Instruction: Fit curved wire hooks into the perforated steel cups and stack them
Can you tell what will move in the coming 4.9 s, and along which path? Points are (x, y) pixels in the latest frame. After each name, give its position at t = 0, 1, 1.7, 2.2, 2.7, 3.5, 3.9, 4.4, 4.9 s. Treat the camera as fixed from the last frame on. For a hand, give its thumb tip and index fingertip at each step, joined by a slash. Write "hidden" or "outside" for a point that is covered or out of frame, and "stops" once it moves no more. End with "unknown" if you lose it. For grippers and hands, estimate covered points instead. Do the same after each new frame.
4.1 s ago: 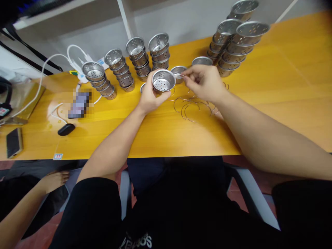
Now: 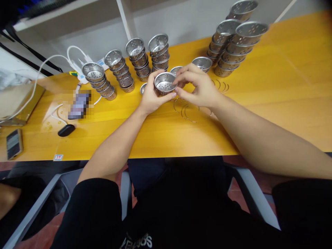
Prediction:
perforated steel cup: (165, 83) (179, 69) stops
perforated steel cup: (143, 89) (143, 89) (143, 89) (143, 89) (143, 89) (151, 87) (152, 86) (154, 85) (155, 86)
perforated steel cup: (202, 64) (202, 64) (202, 64) (199, 66) (201, 65) (195, 69) (195, 78) (198, 78) (203, 75)
left hand: (171, 95)/(162, 68) (164, 84)/(163, 74) (165, 83)/(164, 75) (164, 84)/(164, 76) (160, 78)/(156, 72) (159, 92)/(150, 77) (160, 94)/(150, 72) (159, 94)/(151, 72) (159, 95)/(153, 74)
right hand: (169, 94)/(172, 85) (180, 74)/(180, 73) (176, 75)/(178, 70) (199, 70)/(195, 61) (200, 74)/(197, 72) (195, 68)/(198, 70) (194, 76)/(197, 78) (198, 77)/(203, 79) (208, 101)/(208, 102)

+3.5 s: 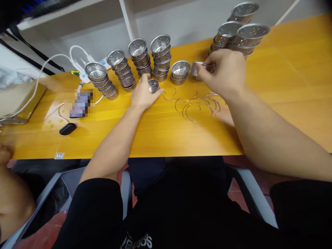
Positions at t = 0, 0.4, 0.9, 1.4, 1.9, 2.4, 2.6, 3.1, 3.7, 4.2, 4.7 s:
perforated steel cup: (153, 86) (154, 86) (155, 84) (156, 86) (160, 86) (165, 87) (165, 87) (165, 85) (166, 83) (163, 84) (165, 85)
perforated steel cup: (197, 69) (197, 78) (199, 78) (206, 75) stops
curved wire hook: hidden hidden hidden hidden (195, 97) (188, 79) (184, 80) (183, 81) (181, 85) (179, 84) (181, 79)
left hand: (160, 92)/(151, 77) (161, 94)/(151, 72) (160, 94)/(152, 72) (160, 95)/(155, 74) (167, 95)/(157, 69) (178, 96)/(166, 79) (177, 96)/(165, 78) (174, 94)/(166, 75) (176, 91)/(168, 70) (174, 91)/(164, 72) (170, 99)/(165, 77)
right hand: (196, 69)/(199, 70) (195, 77)/(198, 78) (199, 78)/(204, 79) (208, 102)/(209, 102) (199, 100)/(199, 99) (188, 82)/(185, 82) (180, 82)/(181, 82) (179, 83)/(180, 84) (180, 87)/(178, 87) (177, 87)/(177, 89) (178, 81)/(184, 82)

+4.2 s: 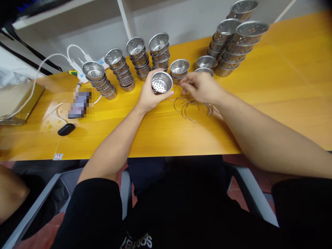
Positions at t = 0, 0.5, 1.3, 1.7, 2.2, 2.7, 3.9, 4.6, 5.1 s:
perforated steel cup: (162, 83) (163, 85) (169, 89) (166, 90) (168, 90) (168, 90) (166, 86) (166, 86) (192, 58)
curved wire hook: (178, 84) (180, 78) (175, 83) (172, 88) (170, 93) (170, 94) hidden hidden hidden
left hand: (173, 91)/(163, 71) (170, 98)/(163, 76) (180, 103)/(171, 82) (175, 98)/(172, 86) (178, 102)/(172, 83) (177, 103)/(173, 84) (173, 99)/(167, 76) (173, 98)/(166, 75) (171, 94)/(163, 71)
right hand: (176, 86)/(176, 88) (177, 80)/(183, 81) (166, 88)/(175, 84) (171, 91)/(174, 86) (172, 97)/(177, 89) (171, 97)/(177, 90) (168, 100)/(165, 93) (168, 103)/(165, 72) (181, 71)/(189, 44)

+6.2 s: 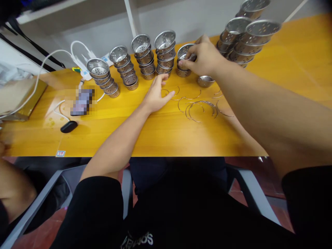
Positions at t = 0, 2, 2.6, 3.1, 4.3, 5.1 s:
perforated steel cup: (205, 81) (162, 85) (173, 92) (172, 87) (169, 85) (168, 84)
curved wire hook: hidden hidden hidden (189, 99) (187, 95) (192, 84)
left hand: (172, 93)/(169, 77) (169, 91)/(161, 72) (181, 100)/(176, 82) (176, 102)/(173, 76) (180, 98)/(171, 77) (177, 94)/(171, 73)

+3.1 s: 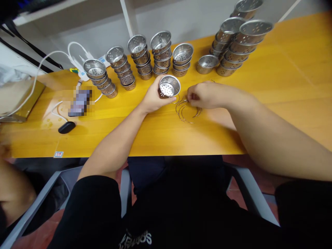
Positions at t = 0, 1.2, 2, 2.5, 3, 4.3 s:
perforated steel cup: (169, 87) (166, 85) (165, 84) (165, 80) (163, 83) (175, 89)
curved wire hook: (186, 98) (183, 94) (188, 84) (188, 80) hidden (181, 83)
left hand: (172, 101)/(169, 76) (176, 98)/(168, 77) (174, 94)/(167, 73) (172, 87)/(165, 68) (172, 92)/(163, 73) (184, 103)/(175, 80)
right hand: (192, 100)/(191, 103) (179, 97)/(179, 98) (183, 84)/(181, 85) (181, 83)/(180, 81) unknown

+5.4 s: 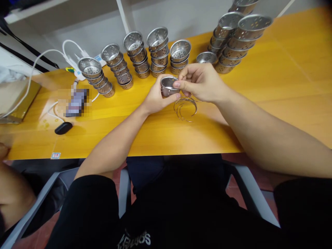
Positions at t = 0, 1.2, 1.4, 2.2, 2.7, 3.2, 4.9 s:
perforated steel cup: (169, 86) (167, 84) (167, 84) (167, 84) (181, 64) (179, 43) (178, 44)
perforated steel cup: (206, 59) (206, 59) (206, 59) (206, 59) hidden hidden (200, 65)
left hand: (176, 99)/(173, 79) (173, 93)/(167, 76) (174, 94)/(167, 77) (172, 95)/(167, 69) (174, 97)/(164, 66) (168, 92)/(162, 69) (168, 94)/(166, 74)
right hand: (172, 89)/(180, 84) (168, 89)/(174, 79) (169, 88)/(172, 77) (168, 100)/(162, 87) (169, 84)/(172, 59) (172, 55)/(173, 50) (199, 72)/(198, 72)

